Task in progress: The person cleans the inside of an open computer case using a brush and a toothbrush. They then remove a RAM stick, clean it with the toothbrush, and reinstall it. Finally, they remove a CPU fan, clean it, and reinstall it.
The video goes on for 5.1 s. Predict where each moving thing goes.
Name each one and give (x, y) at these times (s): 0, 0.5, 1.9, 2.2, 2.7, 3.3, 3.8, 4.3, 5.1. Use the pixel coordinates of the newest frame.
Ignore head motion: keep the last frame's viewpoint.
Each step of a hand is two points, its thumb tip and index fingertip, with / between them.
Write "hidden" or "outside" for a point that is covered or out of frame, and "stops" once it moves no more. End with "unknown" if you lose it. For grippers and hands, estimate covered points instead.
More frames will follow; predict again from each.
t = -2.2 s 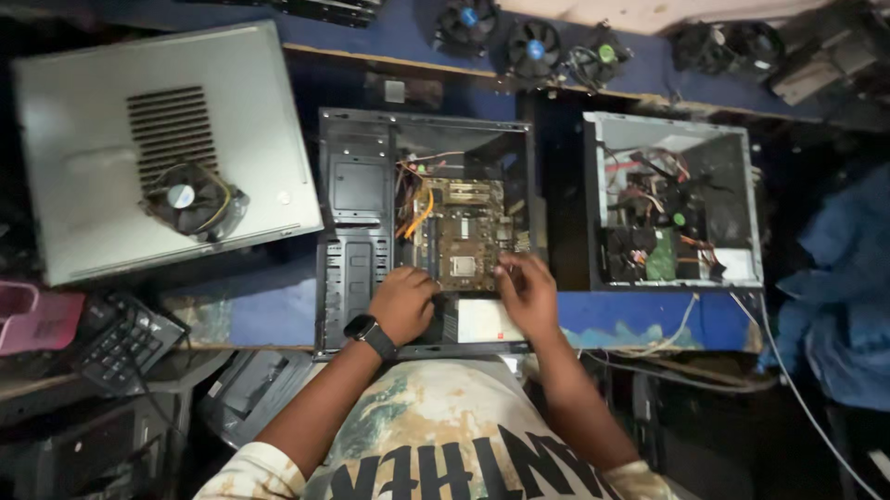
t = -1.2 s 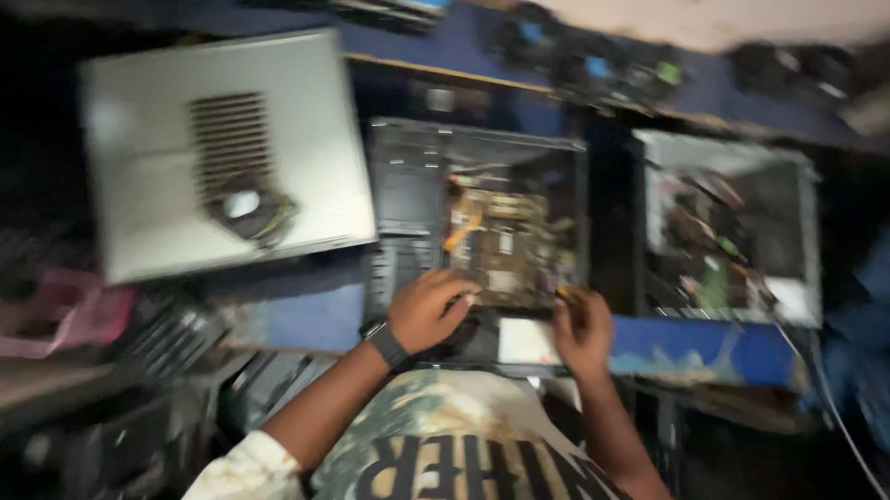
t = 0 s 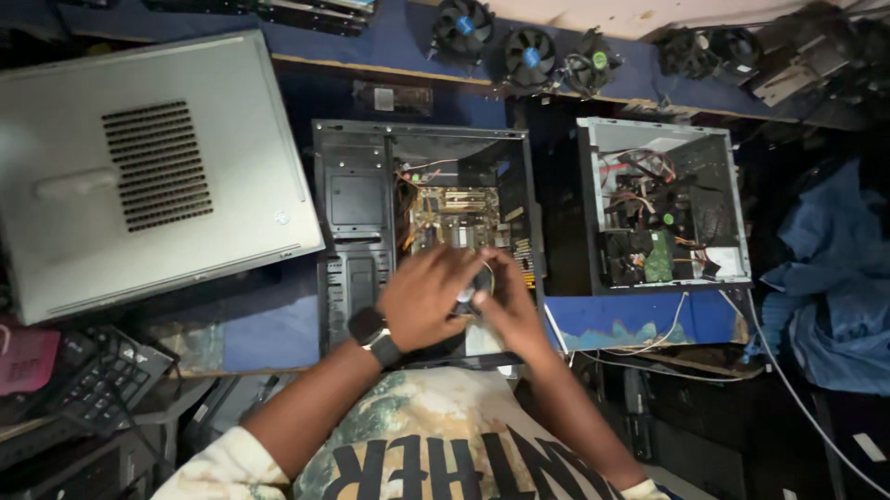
black CPU cooler fan with white label: (473, 286) (491, 271) (465, 264) stops
left hand: (466, 316)/(484, 248) (471, 302)/(430, 233) (437, 306)/(440, 298) (438, 307)/(439, 298) (434, 287)/(445, 272) (426, 273)/(432, 252) stops
right hand: (478, 299)/(492, 259) (488, 282)/(511, 245) (451, 280)/(486, 244) (445, 278)/(486, 242) (446, 286)/(476, 245) (450, 269)/(478, 249) (453, 263)/(479, 247) stops

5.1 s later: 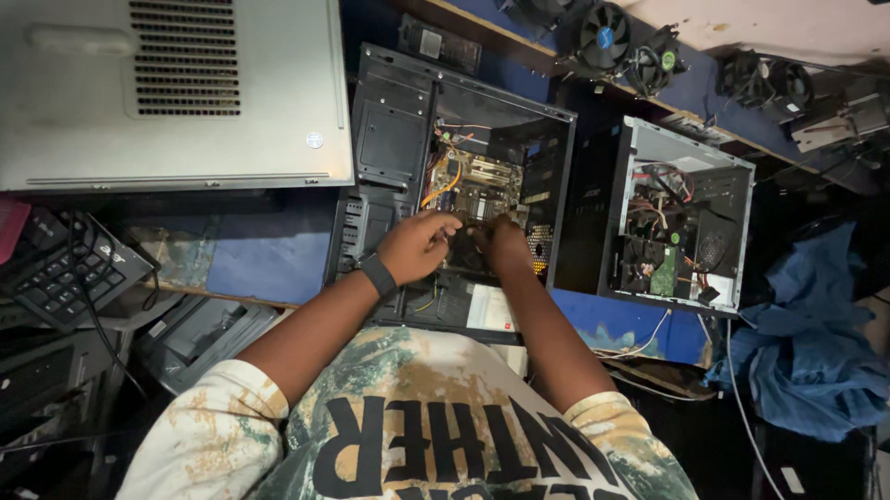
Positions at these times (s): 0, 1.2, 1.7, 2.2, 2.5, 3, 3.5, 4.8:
left hand: (444, 242)/(456, 224) (454, 270)/(452, 260) (438, 271)/(440, 267) (437, 274)/(439, 267) (439, 275)/(442, 268) (440, 279)/(444, 269) (445, 247)/(458, 229) (445, 264)/(449, 249)
right hand: (469, 234)/(489, 228) (394, 302)/(410, 271) (473, 270)/(479, 222) (466, 267)/(474, 216) (465, 268)/(471, 215) (465, 265)/(472, 218) (467, 270)/(477, 219) (473, 264)/(488, 235)

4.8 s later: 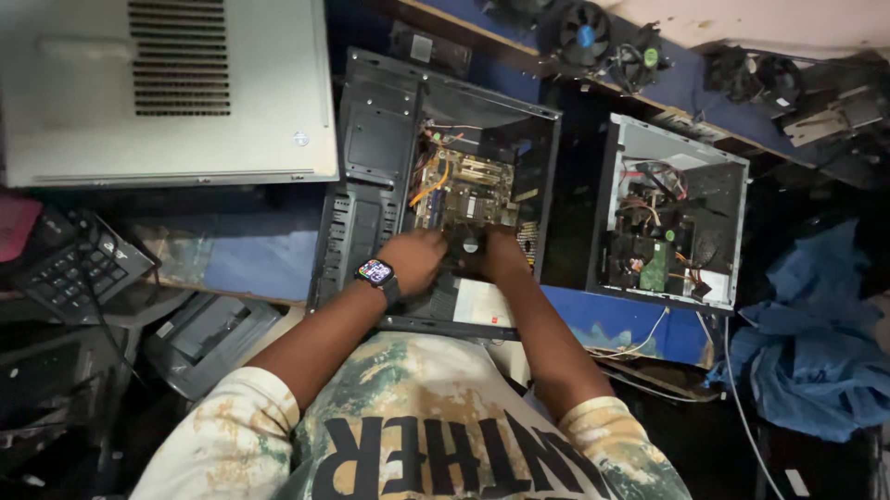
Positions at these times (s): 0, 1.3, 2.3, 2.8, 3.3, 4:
left hand: (434, 263)/(439, 249) (446, 245)/(449, 233) (441, 245)/(449, 231) (440, 247)/(447, 232) (440, 257)/(450, 231) (420, 298)/(428, 289)
right hand: (464, 265)/(479, 236) (494, 258)/(491, 248) (493, 259)/(489, 245) (493, 260)/(488, 245) (494, 253)/(490, 243) (454, 257)/(452, 217)

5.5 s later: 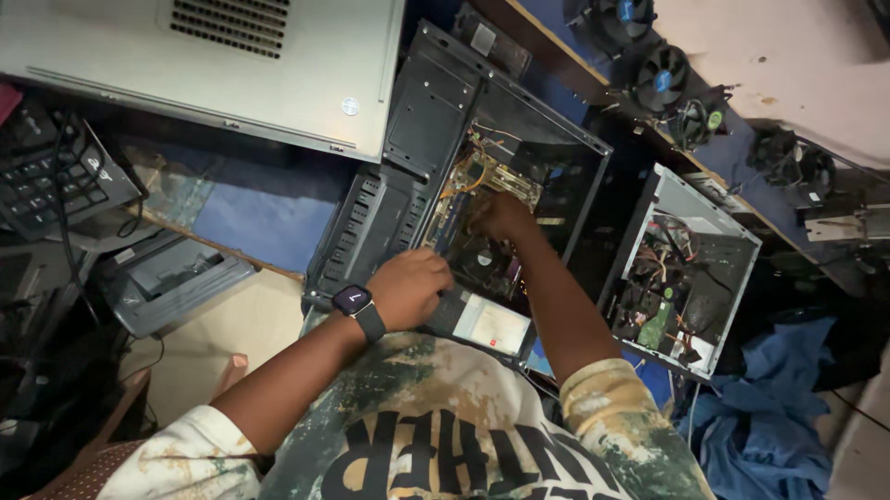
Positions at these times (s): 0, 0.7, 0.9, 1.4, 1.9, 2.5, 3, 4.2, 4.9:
right hand: (473, 232)/(477, 224) (466, 219)/(480, 223) (470, 222)/(484, 221) (471, 230)/(464, 232) (475, 284)/(477, 228) (493, 272)/(499, 234) (484, 266)/(487, 234) (472, 269)/(483, 233) (466, 283)/(481, 232)

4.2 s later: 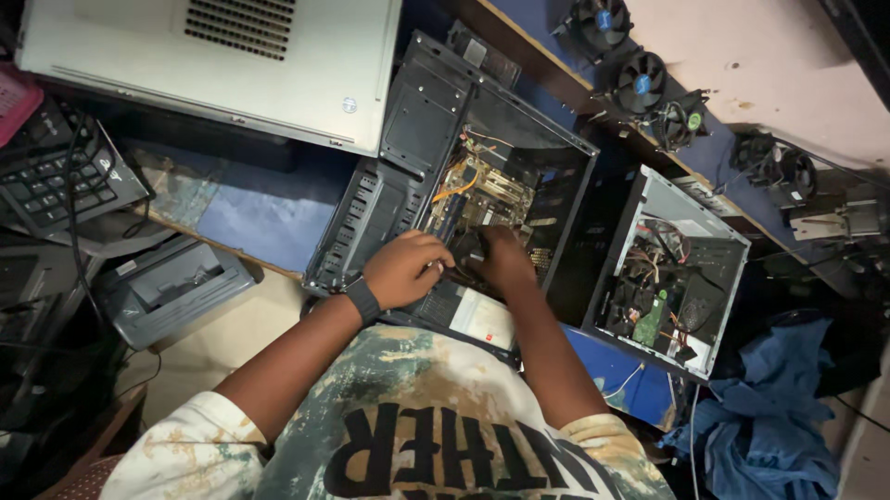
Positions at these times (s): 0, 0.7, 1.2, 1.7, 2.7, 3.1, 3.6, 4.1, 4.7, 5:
left hand: (438, 270)/(447, 265) (438, 270)/(447, 267) (439, 272)/(447, 268) (439, 272)/(447, 269) (440, 272)/(448, 268) (459, 264)/(460, 254) (483, 233)/(486, 222) (474, 237)/(467, 231) (496, 245)/(499, 245) (481, 239)/(487, 234)
right hand: (469, 264)/(480, 230) (464, 278)/(478, 228) (471, 274)/(479, 229) (472, 275)/(481, 230) (468, 283)/(486, 231) (547, 241)/(555, 230) (552, 250)/(557, 240) (561, 252)/(567, 245) (565, 255)/(569, 247) (569, 255)/(574, 247)

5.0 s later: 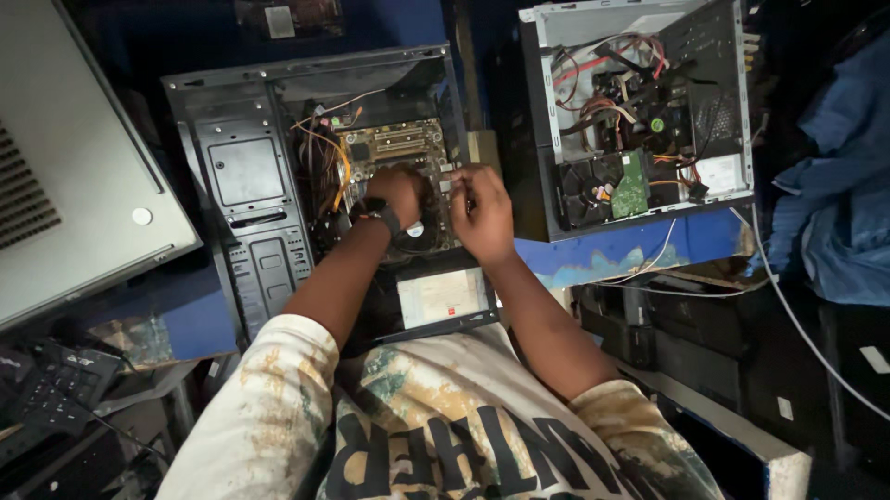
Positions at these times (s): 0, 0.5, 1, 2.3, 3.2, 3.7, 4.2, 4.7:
left hand: (410, 202)/(414, 192) (409, 214)/(411, 203) (371, 274)/(378, 257) (354, 318)/(347, 317) stops
right hand: (462, 185)/(458, 176) (464, 186)/(461, 174) (439, 198)/(439, 187) (386, 213)/(385, 205) (384, 210)/(389, 199) (388, 210)/(393, 199) (399, 194)/(397, 189) (442, 189)/(441, 183)

